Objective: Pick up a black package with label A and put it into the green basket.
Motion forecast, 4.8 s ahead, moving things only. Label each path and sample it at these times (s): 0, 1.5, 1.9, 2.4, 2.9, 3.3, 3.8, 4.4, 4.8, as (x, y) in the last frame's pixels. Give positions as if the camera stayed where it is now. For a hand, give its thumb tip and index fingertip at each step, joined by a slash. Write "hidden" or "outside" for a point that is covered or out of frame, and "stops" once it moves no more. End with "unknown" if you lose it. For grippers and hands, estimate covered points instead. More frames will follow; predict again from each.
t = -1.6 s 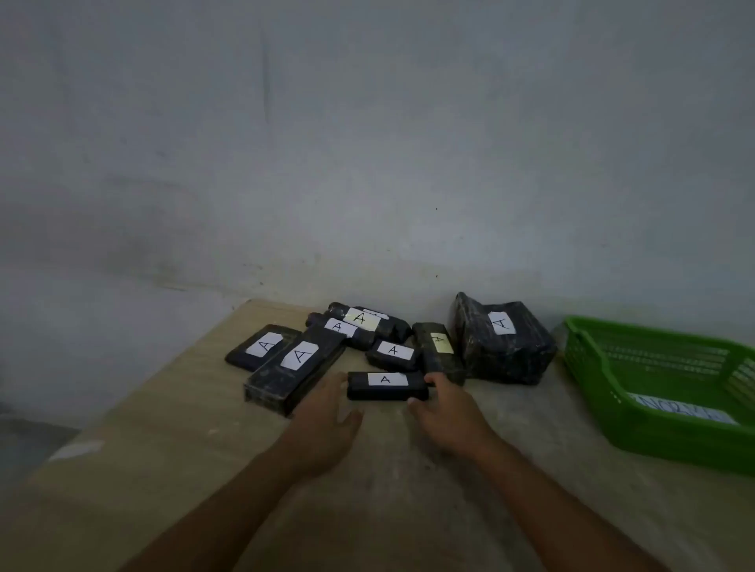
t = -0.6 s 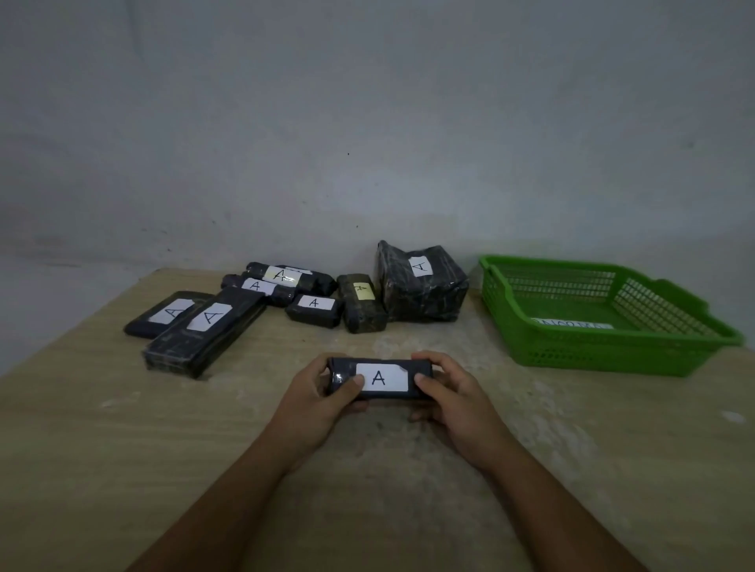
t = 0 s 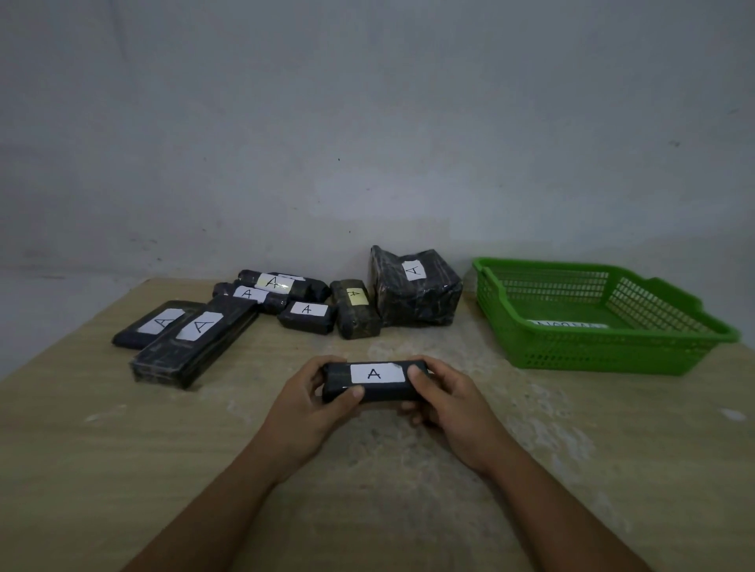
black rectangular package with white A label: (375, 380) (369, 393) (374, 398) (375, 397) (386, 384) (491, 302) (558, 294) (507, 316) (503, 317)
left hand: (362, 396)/(352, 366) (347, 386)/(355, 385) (351, 397)/(358, 379) (349, 369)/(359, 388) (364, 392)/(366, 371) (432, 330)/(434, 318) (534, 313)/(515, 301) (531, 323)/(508, 304) (530, 328)/(507, 308)
right hand: (405, 374)/(399, 364) (398, 388)/(393, 380) (398, 396)/(391, 381) (396, 389)/(394, 394) (410, 375)/(406, 371) (527, 295)/(517, 300) (588, 292)/(584, 296) (527, 320)/(531, 323) (531, 317)/(522, 317)

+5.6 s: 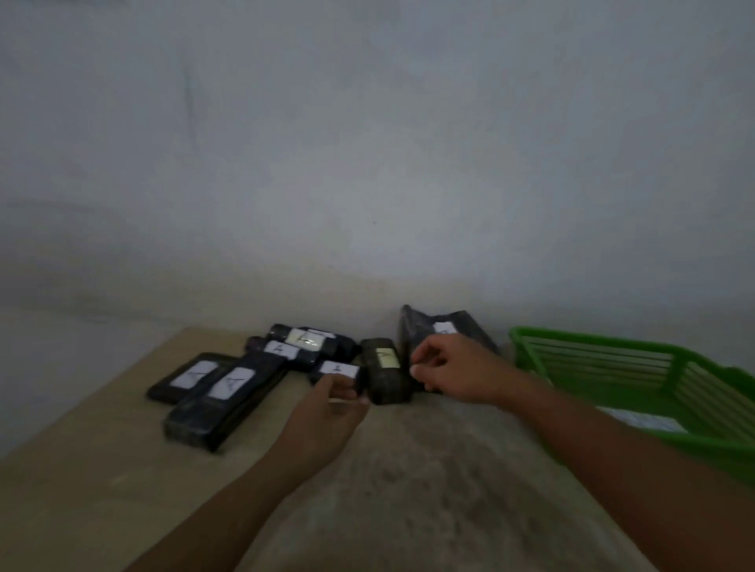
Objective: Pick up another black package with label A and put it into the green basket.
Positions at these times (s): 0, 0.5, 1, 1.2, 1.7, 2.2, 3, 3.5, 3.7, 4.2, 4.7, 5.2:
small short black package with white A label: (339, 374) (334, 375) (400, 451) (437, 457) (437, 472) (434, 466) (428, 454) (426, 469) (429, 468) (427, 466) (430, 474) (438, 459)
left hand: (367, 396)/(355, 383) (263, 428)/(258, 415) (377, 436)/(368, 415) (405, 453)/(408, 434) (420, 473)/(423, 448) (421, 468)/(419, 442) (410, 448)/(407, 436) (413, 468)/(410, 438) (414, 469)/(414, 444) (416, 469)/(414, 427) (417, 467)/(428, 451) (417, 477)/(421, 436)
right hand: (409, 371)/(411, 363) (330, 404)/(342, 359) (383, 485)/(396, 434) (442, 459)/(442, 437) (449, 456)/(444, 467) (439, 468)/(435, 447) (453, 479)/(447, 442) (441, 481)/(439, 455) (441, 478)/(440, 454) (446, 473)/(442, 449) (446, 465)/(441, 465) (468, 460)/(458, 453)

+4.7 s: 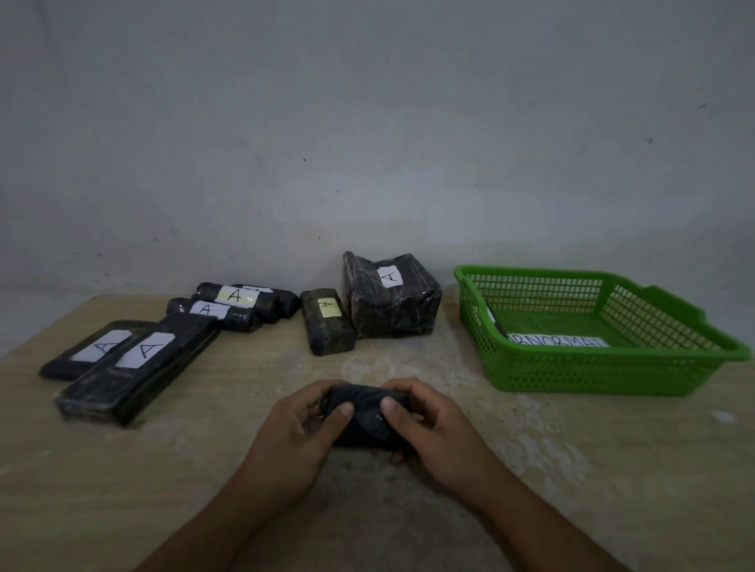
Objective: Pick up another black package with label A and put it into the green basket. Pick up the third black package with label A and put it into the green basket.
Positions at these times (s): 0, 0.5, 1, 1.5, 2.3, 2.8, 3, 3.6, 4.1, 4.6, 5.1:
small short black package with white A label: (367, 415) (371, 398) (485, 314) (532, 303) (509, 310) stops
long black package with white A label: (211, 314) (211, 314) (211, 314) (211, 314) (211, 314) (211, 314) (211, 314) (211, 314) (230, 302) (309, 380) (363, 383)
left hand: (353, 409)/(364, 392) (354, 420)/(355, 378) (439, 351)/(446, 330) (516, 331)/(507, 311) (512, 344)/(496, 327) (410, 331)/(398, 318) (307, 330)/(298, 317) (187, 360)/(178, 339) (185, 362)/(177, 342) (261, 362)/(260, 338) (338, 391)/(333, 369)
right hand: (383, 404)/(379, 405) (405, 396)/(396, 391) (513, 338)/(527, 326) (535, 308)/(551, 308) (533, 313)/(522, 311) (475, 287)/(476, 286) (384, 310)/(388, 305) (229, 343)/(241, 304) (243, 322)/(258, 307) (357, 389)/(348, 368) (414, 392)/(410, 368)

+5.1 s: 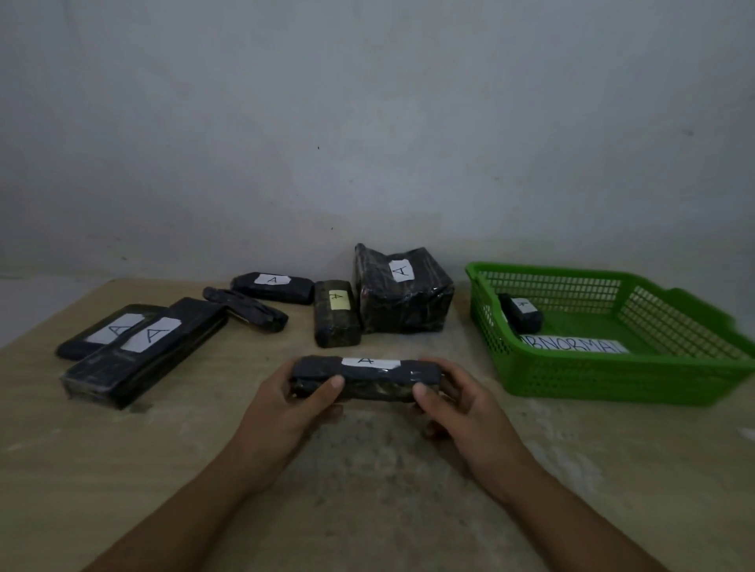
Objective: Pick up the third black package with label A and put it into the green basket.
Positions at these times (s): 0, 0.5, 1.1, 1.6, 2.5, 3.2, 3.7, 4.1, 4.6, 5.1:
long black package with white A label: (367, 377) (374, 388) (369, 396) (374, 392) (379, 378) (377, 388) (376, 388) (376, 394) (380, 397) (369, 389)
left hand: (339, 385)/(337, 362) (351, 400)/(345, 375) (337, 387)/(338, 389) (329, 380)/(346, 374) (342, 399)/(334, 351) (339, 395)/(332, 352) (336, 397)/(340, 366) (329, 384)/(341, 380) (336, 380)/(347, 375) (333, 373)/(342, 371)
right hand: (417, 390)/(415, 366) (421, 393)/(418, 377) (417, 388)/(411, 391) (413, 390)/(415, 391) (439, 374)/(427, 368) (419, 402)/(420, 368) (432, 377)/(416, 378) (426, 384)/(415, 387) (423, 381)/(418, 396) (407, 410)/(416, 361)

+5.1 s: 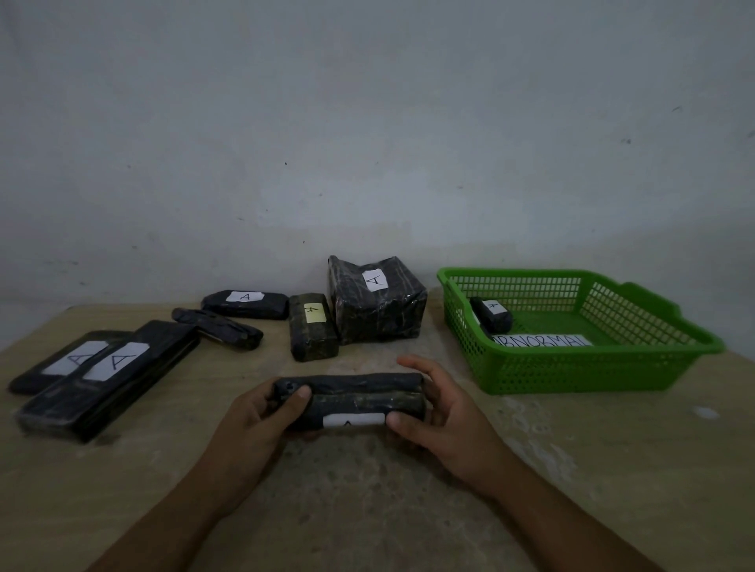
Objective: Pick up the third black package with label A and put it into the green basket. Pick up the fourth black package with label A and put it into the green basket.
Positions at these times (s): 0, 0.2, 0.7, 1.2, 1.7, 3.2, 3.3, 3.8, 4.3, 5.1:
long black package with white A label: (350, 401) (359, 398) (357, 406) (363, 407) (455, 340) (532, 319) (538, 318) (540, 311) stops
left hand: (314, 387)/(322, 385) (317, 402)/(318, 373) (324, 414)/(318, 397) (327, 406)/(325, 396) (420, 335)/(399, 309) (500, 340)/(484, 316) (500, 340)/(483, 316) (493, 345)/(483, 321) (497, 346)/(480, 321) (258, 338)/(250, 325)
right hand: (390, 417)/(395, 368) (397, 401)/(397, 377) (401, 393)/(394, 400) (405, 390)/(406, 406) (503, 369)/(495, 330) (531, 335)/(553, 335) (542, 334)/(556, 331) (573, 315)/(568, 308) (552, 311)/(545, 309) (359, 287)/(361, 289)

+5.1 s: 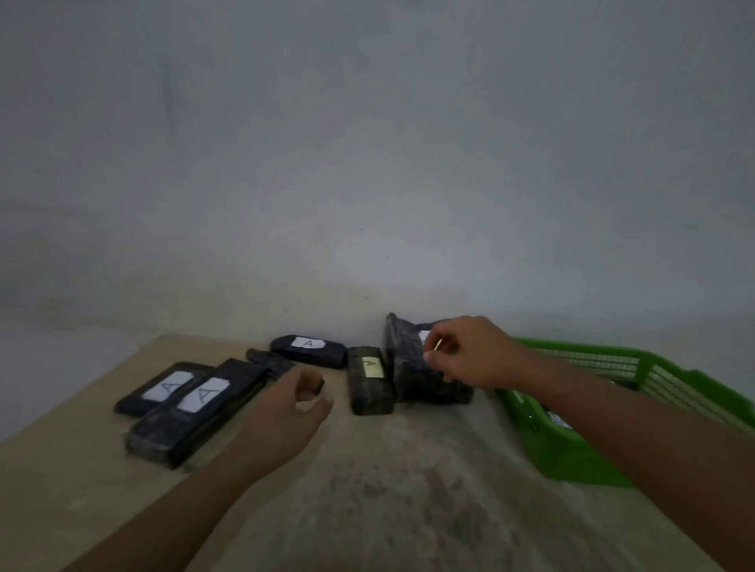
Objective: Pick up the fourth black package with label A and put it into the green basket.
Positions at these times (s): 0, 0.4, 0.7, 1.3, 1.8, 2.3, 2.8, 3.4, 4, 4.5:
long black package with yellowish A label: (278, 367) (288, 370) (293, 369) (414, 457) (403, 464) (404, 470) (402, 469) (403, 477) (406, 463) (397, 465)
left hand: (330, 392)/(322, 379) (244, 414)/(239, 396) (244, 414)/(239, 394) (363, 444)/(366, 440) (364, 447)/(372, 450) (378, 473)/(377, 442) (368, 466)/(374, 449) (384, 497)/(373, 466) (380, 477)/(367, 439) (357, 455)/(360, 440)
right hand: (425, 356)/(426, 356) (286, 400)/(299, 371) (299, 379)/(306, 371) (463, 456)/(445, 455) (450, 482)/(443, 458) (458, 464)/(437, 468) (447, 488)/(447, 451) (444, 509)/(446, 482) (458, 487)/(455, 458) (448, 486)/(451, 452)

